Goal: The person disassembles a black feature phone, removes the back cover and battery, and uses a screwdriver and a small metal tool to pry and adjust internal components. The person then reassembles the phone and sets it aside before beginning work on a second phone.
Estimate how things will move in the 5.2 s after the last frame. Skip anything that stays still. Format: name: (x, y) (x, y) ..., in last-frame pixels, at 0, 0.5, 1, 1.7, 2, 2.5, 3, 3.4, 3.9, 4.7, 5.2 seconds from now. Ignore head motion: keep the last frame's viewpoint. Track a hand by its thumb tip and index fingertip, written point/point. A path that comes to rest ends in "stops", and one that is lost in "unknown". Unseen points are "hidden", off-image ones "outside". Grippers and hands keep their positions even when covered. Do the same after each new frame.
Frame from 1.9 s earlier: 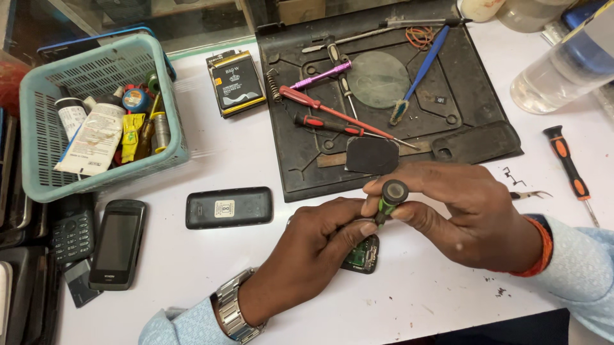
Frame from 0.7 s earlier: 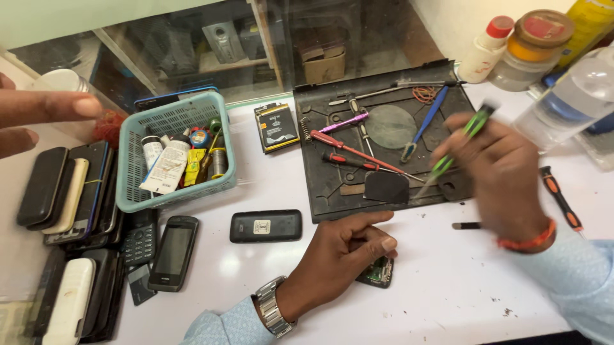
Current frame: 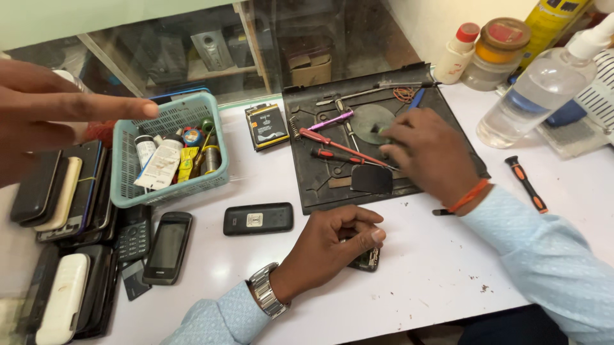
green and black screwdriver: (386, 133) (401, 126) stops
purple metal screwdriver: (331, 121) (331, 121) (321, 125) (387, 146) (407, 186) (394, 202) (388, 204) (384, 201) (382, 199) (382, 228) (371, 226)
left hand: (379, 236)/(379, 225) (381, 237)/(381, 226) (376, 230)/(380, 225) (347, 203)/(367, 214) (330, 209)/(347, 250) (329, 211)/(343, 257) (329, 212)/(345, 258) (327, 211)/(345, 259) (328, 212)/(344, 259) (355, 225)/(364, 204) (371, 247)/(373, 249)
right hand: (384, 151)/(386, 135) (337, 159)/(346, 152) (336, 128)/(333, 120) (399, 136)/(396, 138) (422, 156)/(419, 174) (397, 199)/(403, 205) (387, 200)/(394, 205) (374, 189)/(386, 197) (371, 190)/(386, 192) (371, 255)/(350, 214) (369, 249)/(336, 209)

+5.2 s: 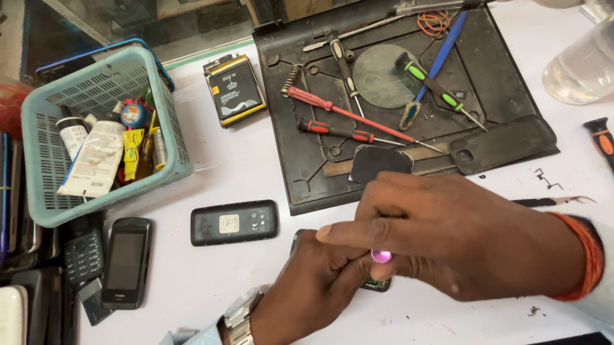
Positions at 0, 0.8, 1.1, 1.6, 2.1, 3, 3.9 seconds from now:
purple metal screwdriver: (381, 257) (391, 271) (390, 257) (390, 258) hidden hidden (366, 257)
left hand: (380, 261)/(384, 262) (383, 269)/(383, 254) (389, 264)/(382, 247) (391, 268)/(378, 249) (386, 264)/(391, 243) (386, 270)/(376, 242) (388, 262)/(387, 242)
right hand: (378, 282)/(328, 236) (394, 300)/(356, 267) (386, 279)/(372, 251) (377, 300)/(374, 254) (391, 278)/(345, 250) (376, 264)/(347, 245) (375, 305)/(342, 287)

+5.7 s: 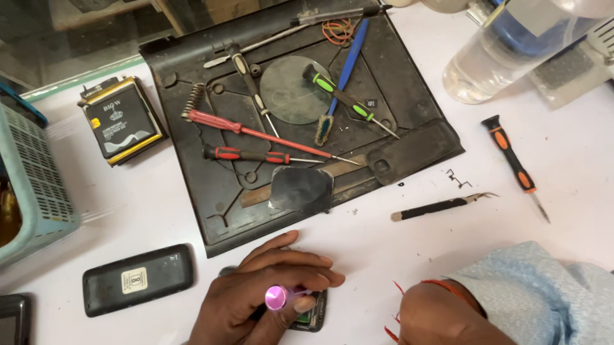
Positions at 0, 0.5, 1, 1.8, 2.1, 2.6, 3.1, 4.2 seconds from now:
purple metal screwdriver: (285, 295) (286, 293) (285, 291) (304, 269) (305, 267) (308, 262) (321, 241) (319, 281)
left hand: (311, 296)/(324, 288) (312, 296)/(324, 288) (310, 297)/(316, 289) (313, 286)/(319, 268) (324, 284)/(316, 251) (314, 279)/(314, 233) (207, 214)/(284, 196) (216, 204)/(310, 194)

